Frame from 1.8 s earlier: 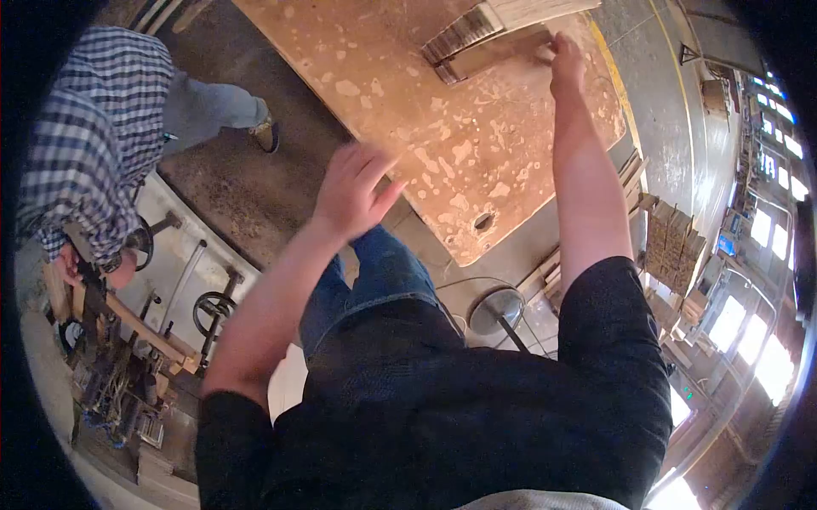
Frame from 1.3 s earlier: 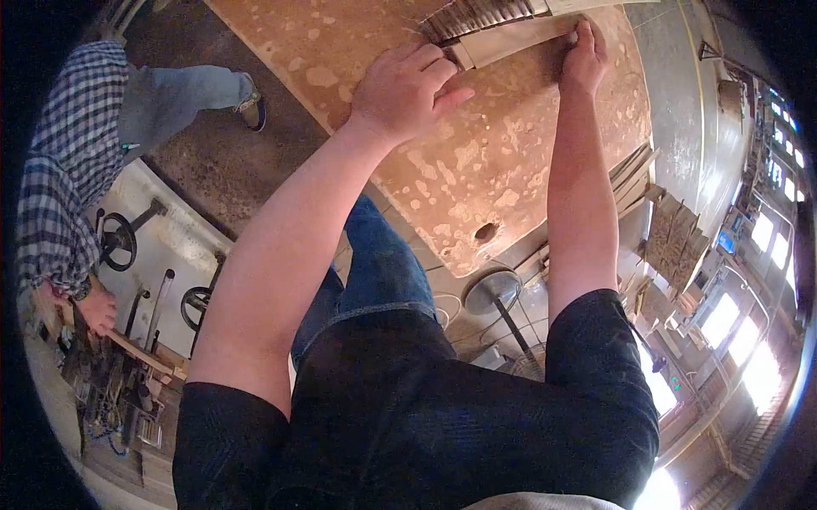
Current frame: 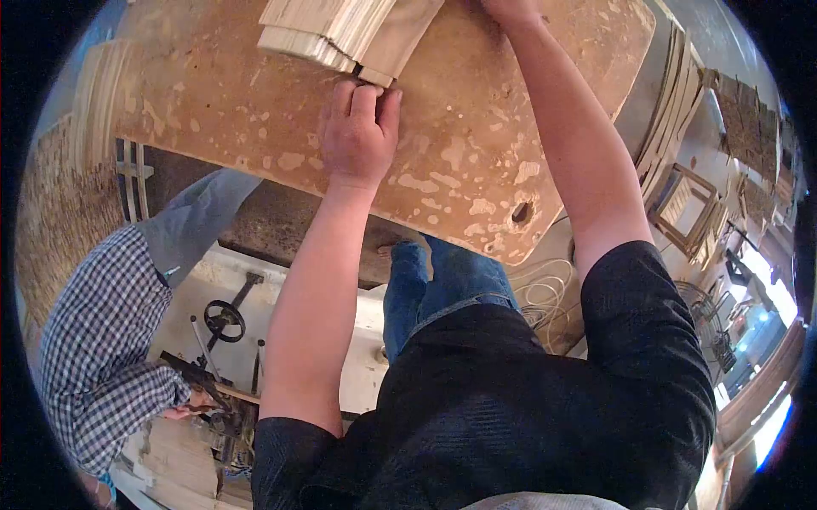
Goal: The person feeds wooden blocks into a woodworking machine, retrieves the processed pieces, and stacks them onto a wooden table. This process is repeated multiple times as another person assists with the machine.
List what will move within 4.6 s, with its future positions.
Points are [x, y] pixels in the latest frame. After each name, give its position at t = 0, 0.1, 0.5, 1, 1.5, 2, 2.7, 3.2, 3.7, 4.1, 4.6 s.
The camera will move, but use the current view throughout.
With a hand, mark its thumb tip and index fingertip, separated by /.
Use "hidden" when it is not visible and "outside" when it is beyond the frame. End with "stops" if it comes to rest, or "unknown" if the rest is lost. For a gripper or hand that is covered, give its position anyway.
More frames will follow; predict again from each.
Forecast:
curved wooden slat: hidden hidden hidden hidden hidden hidden hidden [293, 472] [295, 455] stops
curved wooden slat: [237, 394] [237, 394] [237, 394] [237, 394] [237, 394] [237, 394] [245, 409] [313, 461] [324, 442] [313, 437] [313, 431]
left hand: [399, 93]/[380, 94] [399, 92]/[382, 93] [395, 94]/[378, 101] [392, 96]/[378, 104] [403, 104]/[381, 113] [361, 322]/[352, 315] [260, 410]/[259, 409] [318, 464]/[311, 461] [333, 447]/[330, 451] [331, 443]/[329, 444] [333, 437]/[329, 440]
right hand: outside outside outside outside outside [417, 129]/[417, 126] [296, 401]/[294, 395] [301, 442]/[297, 434] [294, 428]/[280, 420] stops

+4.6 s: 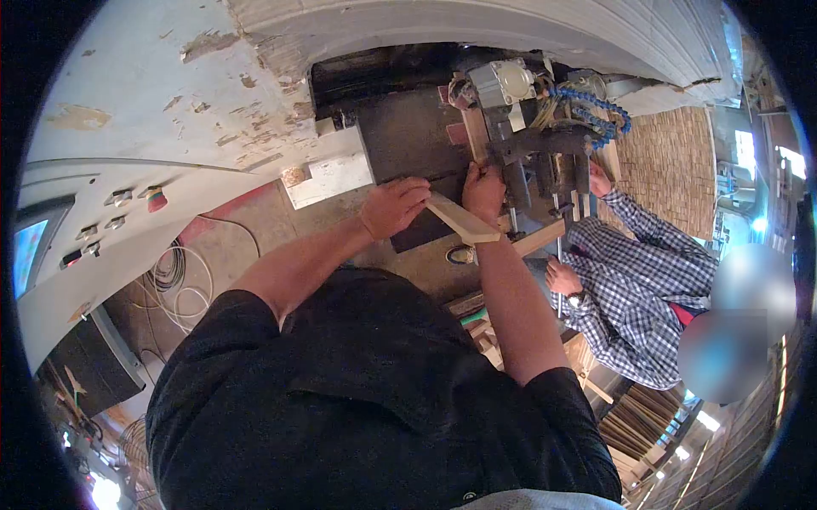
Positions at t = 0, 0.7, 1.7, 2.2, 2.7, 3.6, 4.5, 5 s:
curved wooden slat: [476, 134] [477, 138] [433, 222] [451, 269] [463, 273] [469, 288] [517, 441] [498, 429]
curved wooden slat: [460, 218] [451, 199] [443, 102] [468, 129] [478, 138] [480, 141] hidden hidden
left hand: [421, 206]/[425, 195] [420, 201]/[424, 187] [449, 131]/[436, 110] [470, 143]/[465, 134] [482, 156]/[469, 149] [475, 142]/[472, 137] [450, 266]/[461, 261] [453, 268]/[459, 253]
right hand: [474, 165]/[484, 171] [477, 164]/[485, 170] [437, 263]/[455, 257] [447, 312]/[449, 305] [461, 316]/[462, 309] [466, 328]/[468, 322] [505, 436]/[501, 438] [496, 419]/[489, 427]

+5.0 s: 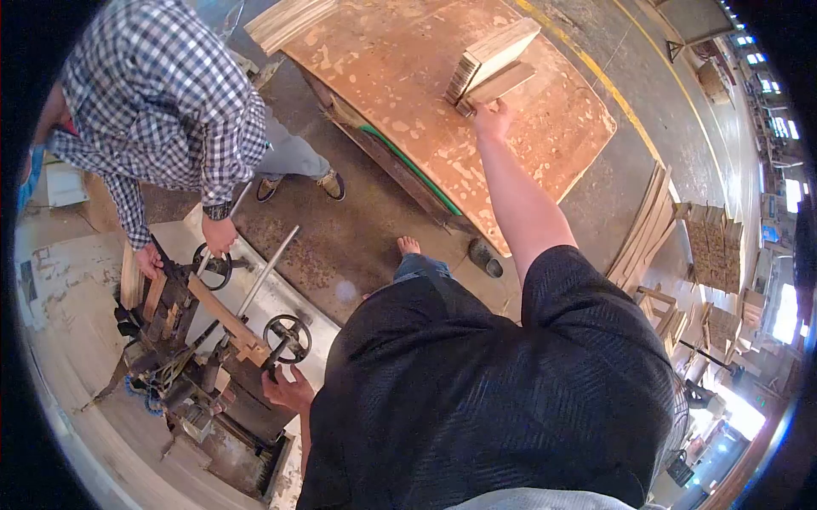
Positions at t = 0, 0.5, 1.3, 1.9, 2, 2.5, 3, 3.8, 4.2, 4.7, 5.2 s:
curved wooden slat: [223, 315] [223, 315] [223, 315] [223, 315] [225, 314] [245, 320] [283, 366] [270, 332] [272, 350] [285, 384] [261, 386]
left hand: [289, 366]/[277, 367] [287, 358]/[275, 366] [284, 360]/[271, 365] [283, 363]/[275, 368] [283, 365]/[273, 368] [281, 375]/[269, 374] [298, 380]/[291, 373] [282, 386]/[276, 386] [281, 388]/[276, 386] [289, 388]/[282, 382] [265, 387]/[261, 390]
right hand: [477, 104]/[500, 100] [472, 103]/[492, 101] [406, 181]/[410, 179] [261, 327]/[265, 321] [257, 337]/[263, 333] [288, 351]/[287, 346] [299, 363]/[295, 354] [307, 345]/[310, 342] [307, 361]/[308, 355] [294, 361]/[284, 354] [277, 276]/[267, 263]

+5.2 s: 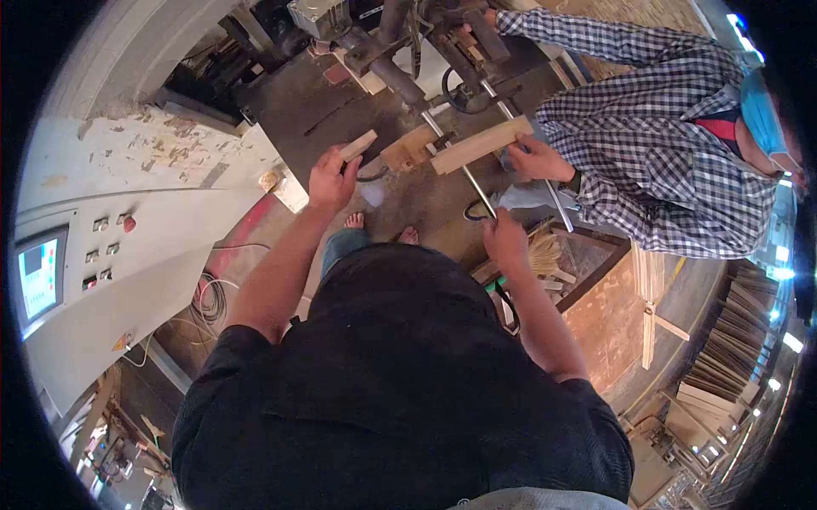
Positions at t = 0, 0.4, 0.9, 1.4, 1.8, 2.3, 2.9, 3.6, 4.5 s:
curved wooden slat: [361, 73] [361, 73] [361, 73] [361, 73] [361, 73] [361, 73] [361, 73] [349, 66] [367, 207]
curved wooden slat: [355, 147] [342, 136] [334, 131] [327, 141] [328, 150] [338, 166] [318, 143] [236, 135] [348, 64]
left hand: [358, 160]/[355, 151] [355, 156]/[348, 152] [355, 150]/[348, 149] [350, 155]/[344, 153] [351, 152]/[346, 144] [355, 160]/[350, 142] [336, 151]/[334, 144] [271, 164]/[269, 165] [350, 72]/[344, 59]
right hand: [485, 224]/[498, 214] [487, 220]/[495, 211] [463, 253]/[449, 261] [486, 214]/[492, 196] [479, 210]/[488, 200] [479, 210]/[486, 205] [375, 149]/[383, 130] [348, 88]/[377, 80] [389, 250]/[393, 239]

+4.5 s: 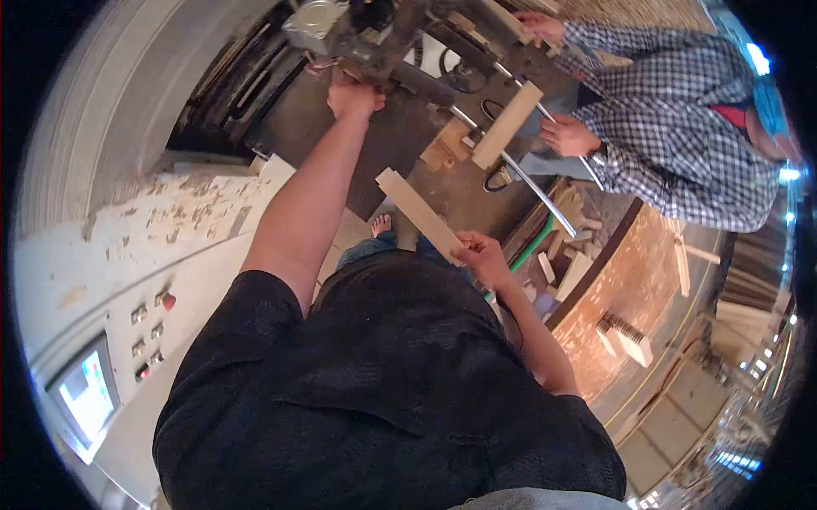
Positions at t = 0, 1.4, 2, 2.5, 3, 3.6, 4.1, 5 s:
curved wooden slat: [423, 217] [642, 310] [611, 345] stops
curved wooden slat: [507, 124] hidden hidden hidden hidden hidden [502, 133] [525, 217]
left hand: [369, 82]/[356, 70] [422, 191]/[425, 170] [431, 216]/[432, 196] [433, 224]/[423, 197] [433, 224]/[423, 198] [432, 226]/[419, 198] [509, 174]/[497, 156] [509, 261]/[503, 237]
right hand: [455, 252]/[454, 240] [608, 325]/[619, 324] [605, 341]/[603, 345] [608, 335]/[606, 346] [606, 331]/[612, 345] [597, 332]/[605, 342] [563, 312]/[576, 307] [647, 326]/[651, 320]

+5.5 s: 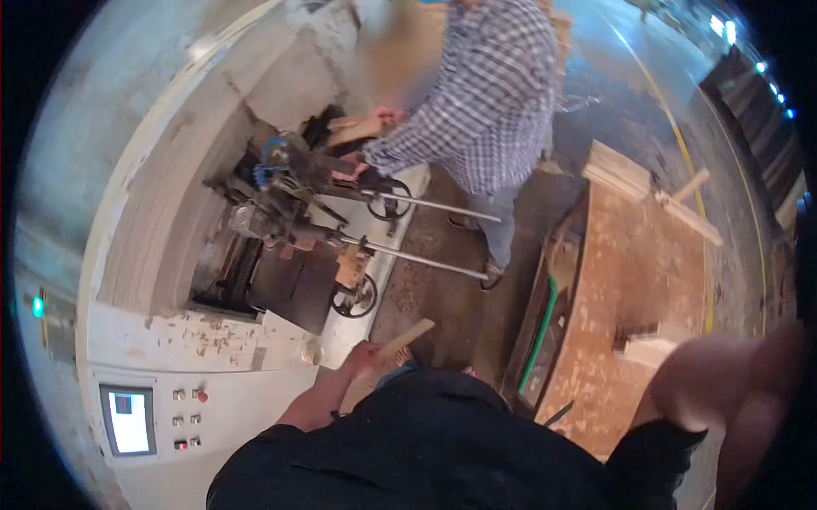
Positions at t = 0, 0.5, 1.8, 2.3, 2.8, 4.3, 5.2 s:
curved wooden slat: [400, 342] hidden [410, 347] [327, 305] [304, 307] [303, 288] [299, 291]
left hand: [388, 356]/[382, 355] [353, 362]/[363, 367] [387, 349]/[393, 351] [342, 346]/[342, 330] [303, 331]/[307, 326] [300, 310]/[302, 304] [297, 315]/[300, 305]

